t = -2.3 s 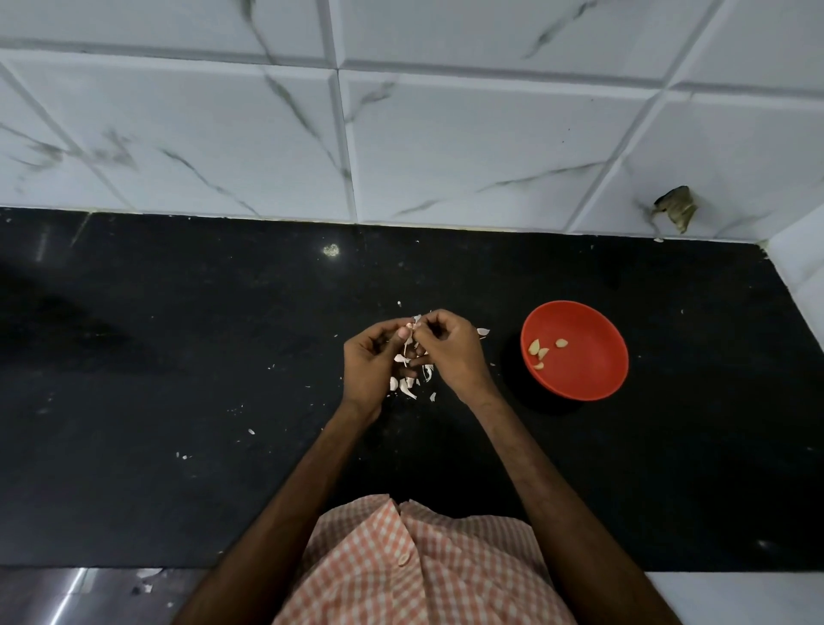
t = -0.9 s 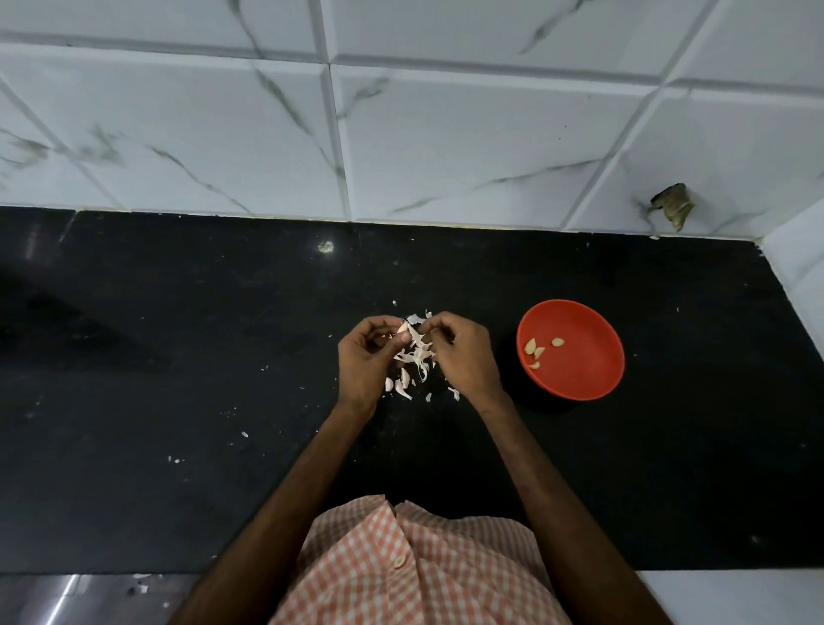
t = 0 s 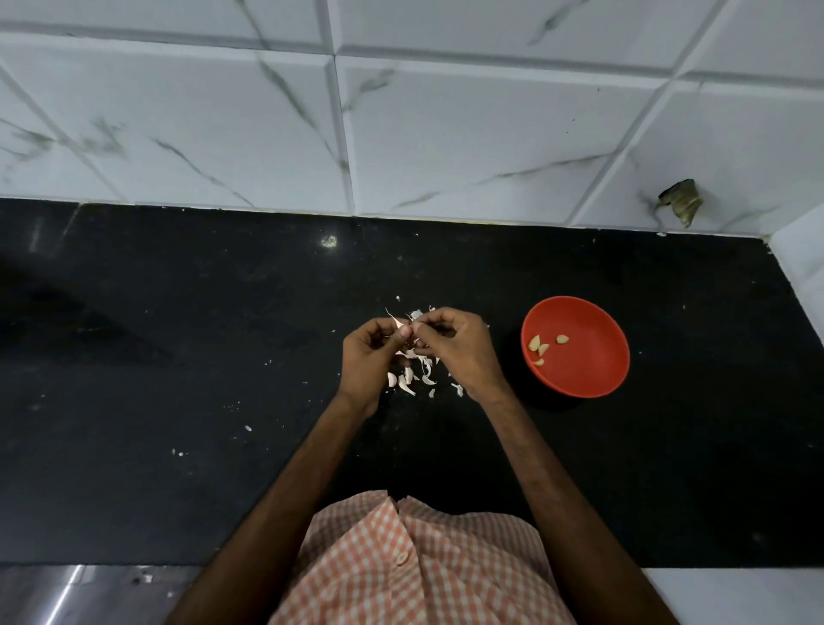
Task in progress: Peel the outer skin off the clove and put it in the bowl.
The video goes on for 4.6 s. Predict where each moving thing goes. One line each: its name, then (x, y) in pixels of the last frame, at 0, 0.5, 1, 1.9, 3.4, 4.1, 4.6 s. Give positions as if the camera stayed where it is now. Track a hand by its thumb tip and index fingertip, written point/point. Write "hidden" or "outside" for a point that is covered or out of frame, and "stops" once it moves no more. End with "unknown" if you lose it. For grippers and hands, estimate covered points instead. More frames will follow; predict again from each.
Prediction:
left hand: (406, 332)/(407, 331) (415, 337)/(417, 340) (411, 331)/(413, 321) (422, 342)/(424, 335) (410, 332)/(408, 317) (413, 336)/(403, 311) (409, 332)/(402, 327)
right hand: (415, 327)/(413, 325) (423, 326)/(416, 334) (420, 317)/(413, 329) (425, 316)/(426, 318) (428, 312)/(425, 320) (429, 323)/(430, 324) (418, 327)/(409, 326)

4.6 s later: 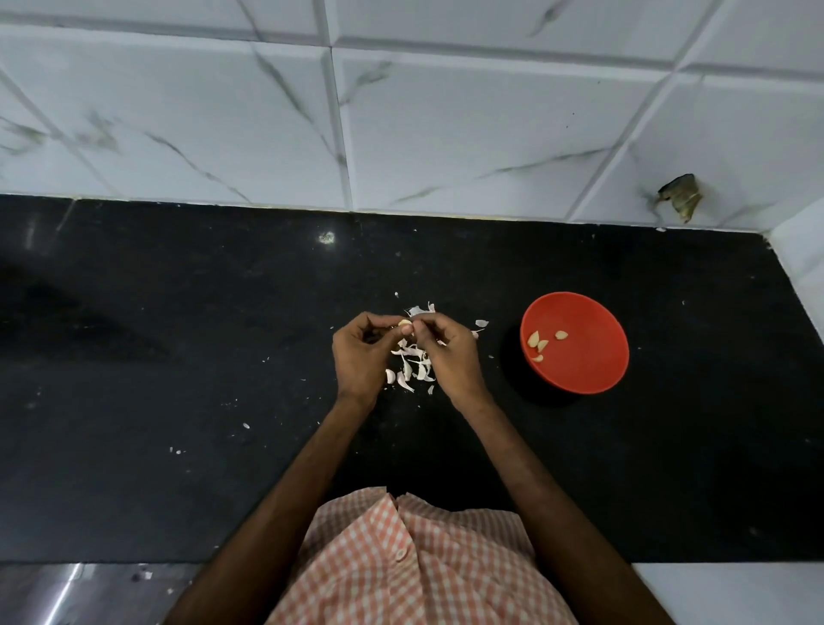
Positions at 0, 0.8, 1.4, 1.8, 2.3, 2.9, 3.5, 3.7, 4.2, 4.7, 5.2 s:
small garlic clove: (406, 323) (412, 321) (495, 321) (545, 344) (545, 344) (545, 344) hidden hidden hidden hidden hidden
plump garlic clove: hidden hidden hidden hidden hidden hidden (419, 336) (416, 331) (408, 315) stops
left hand: (408, 329)/(401, 323) (399, 320)/(407, 322) (431, 328)/(440, 317) (475, 317)/(481, 308) (397, 381)/(403, 353) (388, 361)/(396, 338) (402, 329)/(403, 322) (411, 311)/(413, 336) (411, 322)/(410, 321) (404, 314)/(401, 314) (412, 322)/(417, 318)
right hand: (416, 323)/(408, 323) (418, 322)/(413, 312) (492, 332)/(490, 317) (558, 344)/(550, 328) (444, 350)/(413, 313) (450, 353)/(437, 340) (427, 338)/(429, 333) (419, 323)/(422, 320) (423, 314)/(420, 312) stops

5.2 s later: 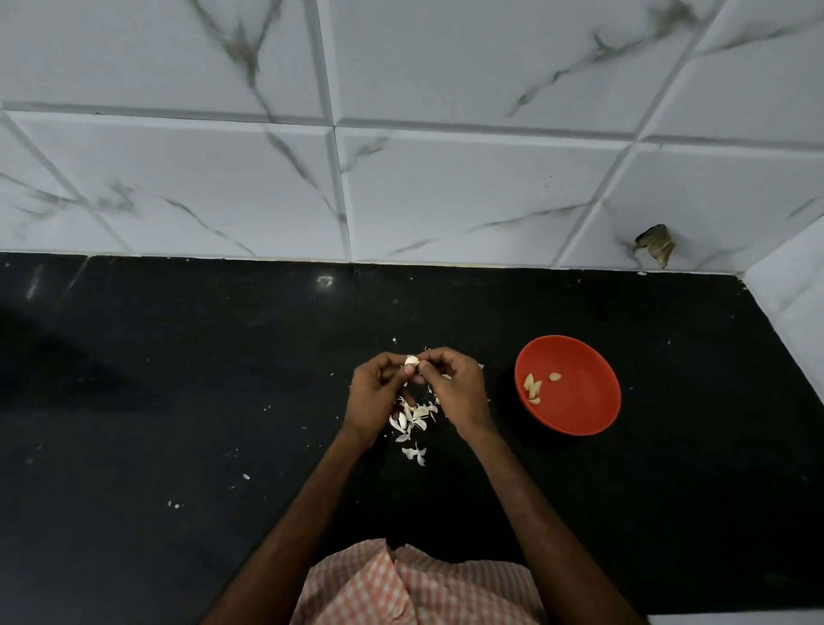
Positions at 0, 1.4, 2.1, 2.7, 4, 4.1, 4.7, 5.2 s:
plump garlic clove: (412, 362) (420, 352) (404, 347) (413, 356) (408, 358) (409, 356) (407, 344) (405, 345)
left hand: (410, 368)/(415, 364) (413, 358)/(424, 345) (400, 348)/(416, 350) (404, 351)/(411, 360) (407, 352)/(416, 361) (407, 351)/(408, 349) (406, 351)/(414, 352) (401, 346)/(412, 352)
right hand: (424, 365)/(416, 362) (424, 356)/(420, 366) (421, 355)/(415, 370) (428, 349)/(423, 350) (412, 358)/(413, 365) (415, 359)/(413, 363) (412, 350)/(410, 356) (423, 355)/(416, 362)

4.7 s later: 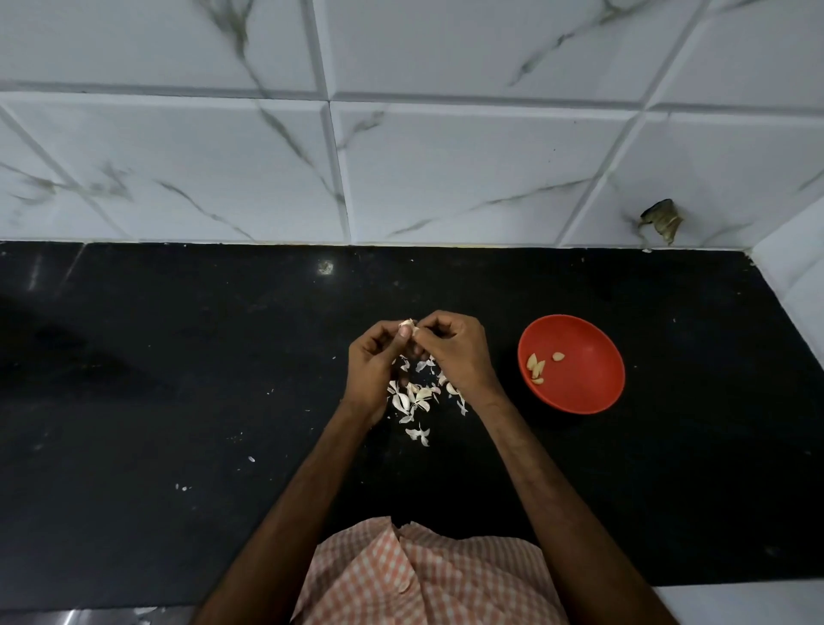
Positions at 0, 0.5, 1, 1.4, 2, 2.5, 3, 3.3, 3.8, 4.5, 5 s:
right hand: (413, 331)/(412, 336) (424, 336)/(418, 342) (419, 324)/(418, 325) (421, 323)/(418, 325) (415, 325)/(416, 322) (416, 321)/(415, 320) (420, 331)/(420, 330) (418, 325)/(420, 326) (410, 328)/(418, 331) (430, 323)/(423, 320) (431, 329)/(425, 328)

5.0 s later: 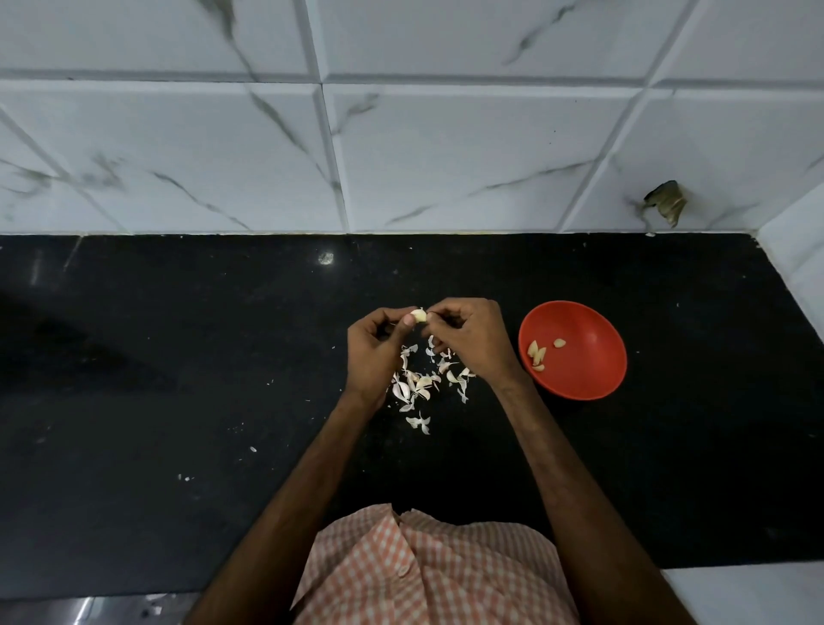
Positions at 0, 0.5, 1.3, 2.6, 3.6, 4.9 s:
left hand: (412, 321)/(417, 315) (408, 321)/(419, 319) (411, 320)/(424, 336) (412, 331)/(417, 353) (431, 335)/(418, 315) (414, 326)/(417, 328)
right hand: (430, 317)/(424, 316) (427, 315)/(422, 318) (423, 322)/(424, 336) (422, 314)/(418, 317) (433, 315)/(433, 322) (422, 329)/(425, 333)

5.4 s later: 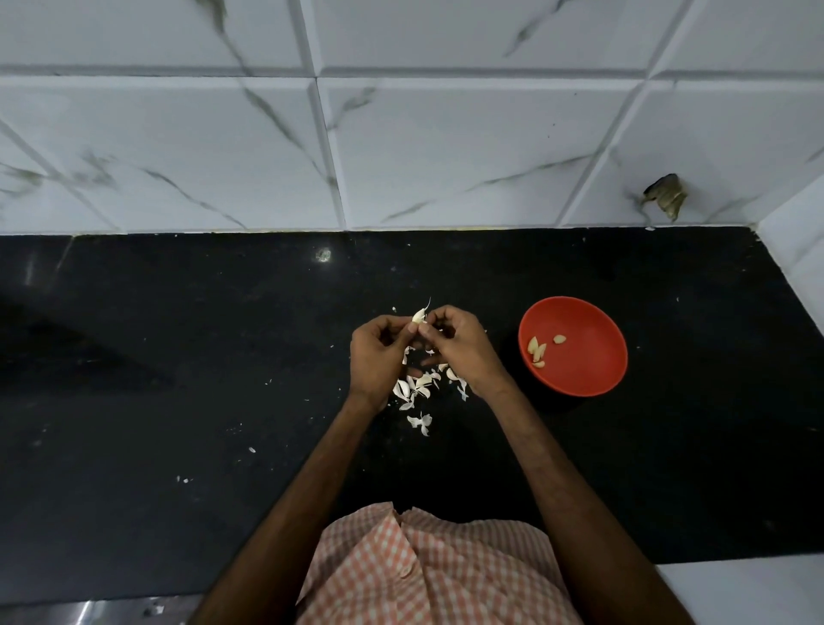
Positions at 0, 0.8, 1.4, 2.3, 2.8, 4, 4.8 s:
plump garlic clove: (420, 316) (414, 311) (422, 320) (419, 316) (411, 307) (413, 313) (400, 314)
left hand: (413, 328)/(415, 326) (408, 324)/(409, 321) (412, 324)/(419, 323) (414, 322)/(417, 323) (412, 320)/(414, 317) (402, 318)/(415, 308) (387, 309)/(397, 319)
right hand: (421, 325)/(422, 325) (418, 317)/(416, 322) (423, 318)/(430, 318) (421, 324)/(423, 322) (411, 317)/(420, 308) (429, 310)/(422, 314) (426, 310)/(413, 306)

